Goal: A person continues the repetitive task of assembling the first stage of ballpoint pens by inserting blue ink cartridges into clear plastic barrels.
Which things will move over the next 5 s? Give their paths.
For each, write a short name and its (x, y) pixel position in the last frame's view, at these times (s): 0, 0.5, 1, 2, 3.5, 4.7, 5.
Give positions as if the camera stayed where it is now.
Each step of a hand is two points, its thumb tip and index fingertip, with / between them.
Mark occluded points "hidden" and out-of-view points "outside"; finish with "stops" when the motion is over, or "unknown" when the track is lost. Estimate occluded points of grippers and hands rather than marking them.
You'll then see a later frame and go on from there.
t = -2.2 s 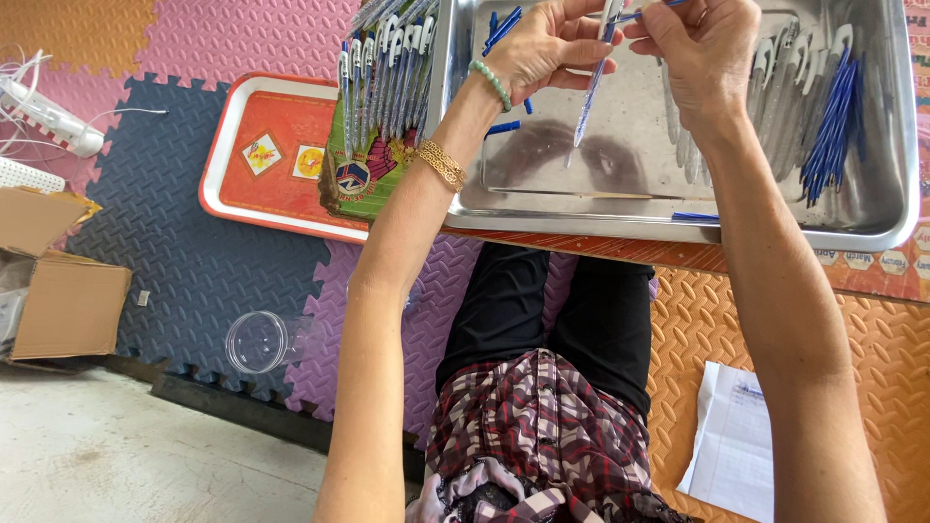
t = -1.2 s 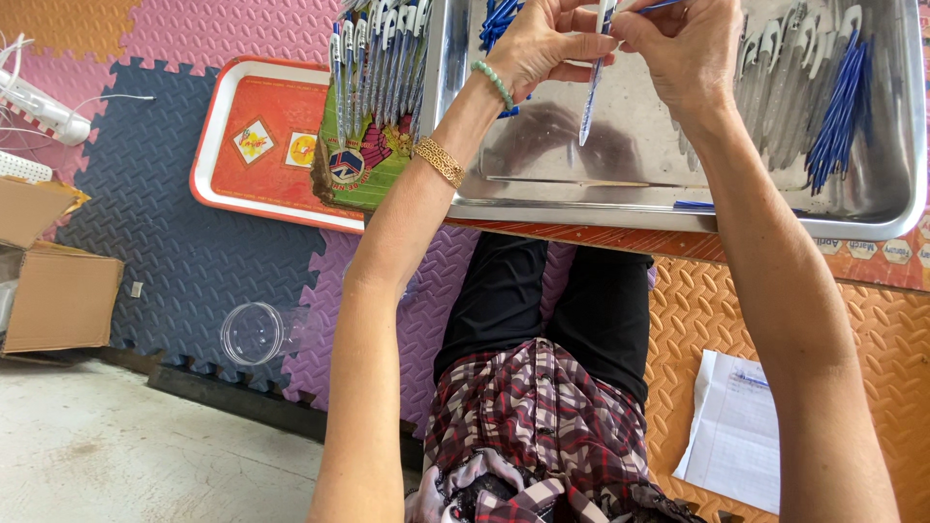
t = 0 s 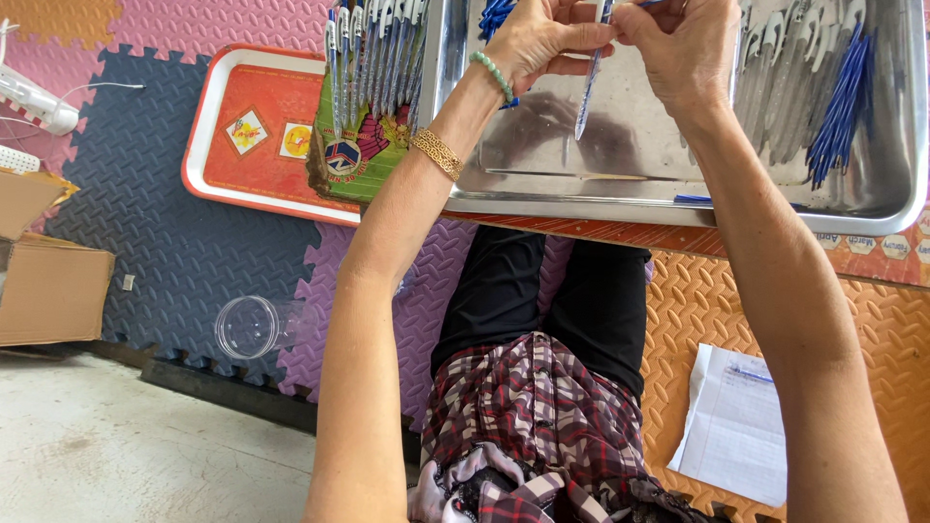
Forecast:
clear pen barrel with white clip: (594, 61) (598, 59) (596, 65) (593, 71) (604, 99) (596, 110) (595, 77)
blue pen plunger: hidden hidden hidden outside (655, 10) (689, 1) hidden
left hand: (617, 36)/(613, 17) (618, 30)/(610, 24) (622, 36)/(610, 27) (616, 66)/(631, 24) (624, 98)/(645, 15) (616, 112)/(647, 36) (614, 72)/outside
right hand: (619, 11)/(623, 14) outside/(626, 0) outside outside/(662, 5) outside outside (676, 5)/(691, 3)

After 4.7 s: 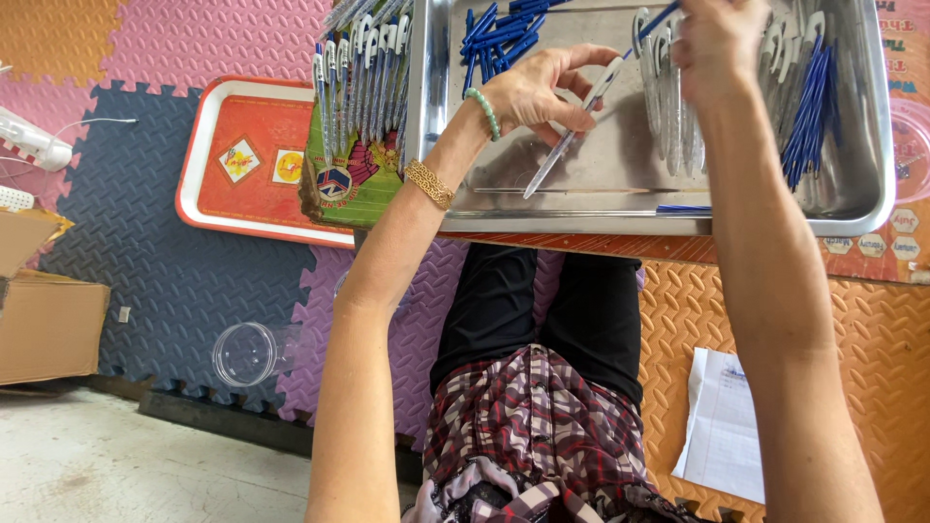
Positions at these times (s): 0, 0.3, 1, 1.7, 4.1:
clear pen barrel with white clip: (574, 126) (571, 95) (565, 94) (558, 72) (586, 129)
blue ink cartridge: hidden hidden (665, 13) (645, 16) hidden
left hand: (593, 128)/(618, 55) (589, 90)/(593, 14) (595, 87)/(593, 11) (585, 60)/(588, 37) (610, 123)/(639, 53)
right hand: outside (644, 25)/(658, 23) (610, 3)/(616, 37) (607, 18)/(597, 52) (738, 29)/(743, 27)

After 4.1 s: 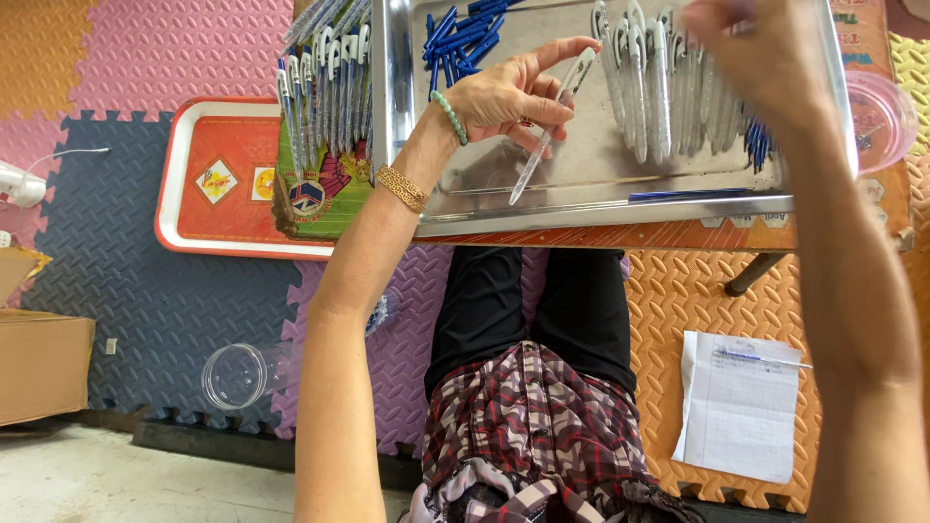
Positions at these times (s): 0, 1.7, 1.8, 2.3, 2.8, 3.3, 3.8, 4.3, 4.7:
clear pen barrel with white clip: (552, 125) (625, 96) (625, 96) hidden hidden hidden hidden hidden hidden
blue ink cartridge: hidden hidden (785, 50) outside (590, 28) (582, 39) (596, 30) (611, 25) outside
clear pen with white clip and blue ink: (289, 122) (289, 122) (289, 122) (284, 125) (279, 127) (280, 126) (295, 107) (298, 58) (530, 25)
left hand: (573, 118)/(597, 47) (612, 72)/(609, 45) (585, 56)/(589, 14) (297, 77)/(278, 64) (280, 102)/(275, 93) (278, 104)/(269, 86) (285, 105)/(279, 103) (303, 7)/outside outside

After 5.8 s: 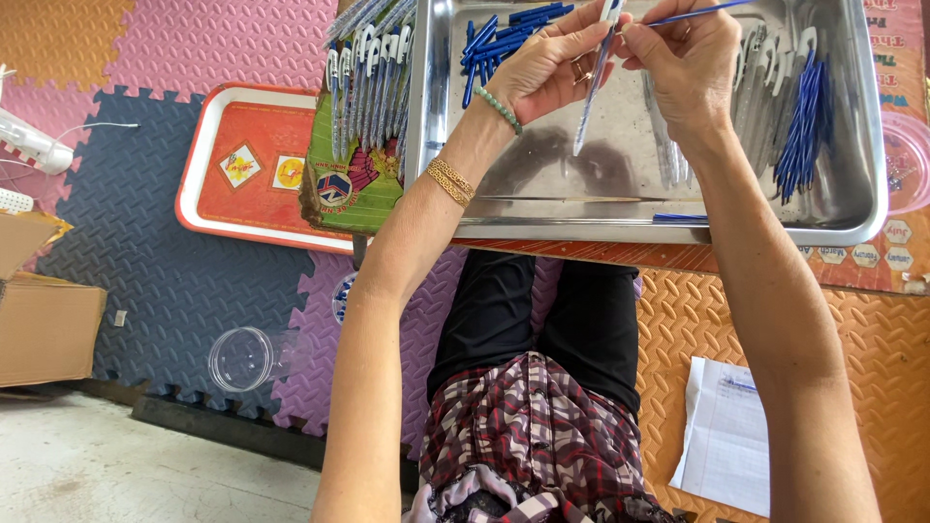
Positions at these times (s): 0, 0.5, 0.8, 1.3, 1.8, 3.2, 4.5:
blue ink cartridge: (686, 16) (682, 21) (684, 21) (686, 23) (669, 28) (663, 33) (661, 34)
left hand: (607, 32)/(620, 3) (601, 22)/(617, 8) (601, 24)/(620, 10) (604, 32)/(621, 15) (607, 35)/(622, 25) (605, 35)/(617, 28) (599, 35)/(611, 25)
right hand: (621, 25)/(634, 32) (615, 34)/(621, 39) (613, 35)/(619, 36) (614, 35)/(617, 36) (607, 38)/(614, 36) (601, 47)/(612, 50) (608, 42)/(612, 45)

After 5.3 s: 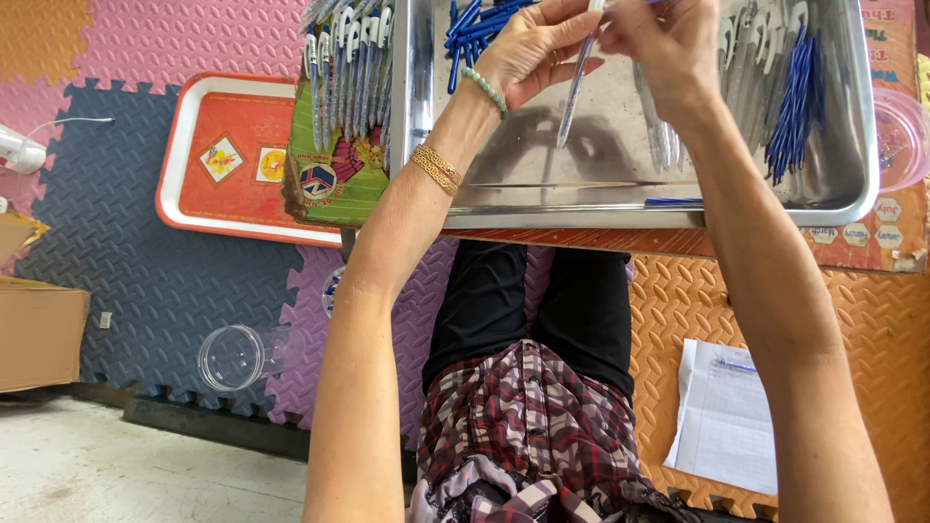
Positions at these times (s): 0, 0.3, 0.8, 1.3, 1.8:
clear pen with white clip and blue ink: (580, 67) (576, 79) (584, 77) (571, 93) (587, 94)
blue pen plunger: hidden outside outside (610, 0) outside
left hand: (597, 25)/(604, 6) (602, 35)/outside (609, 46)/(618, 2) (607, 25)/(613, 19) (628, 45)/(633, 30)
right hand: (617, 1)/(615, 8) outside outside outside outside

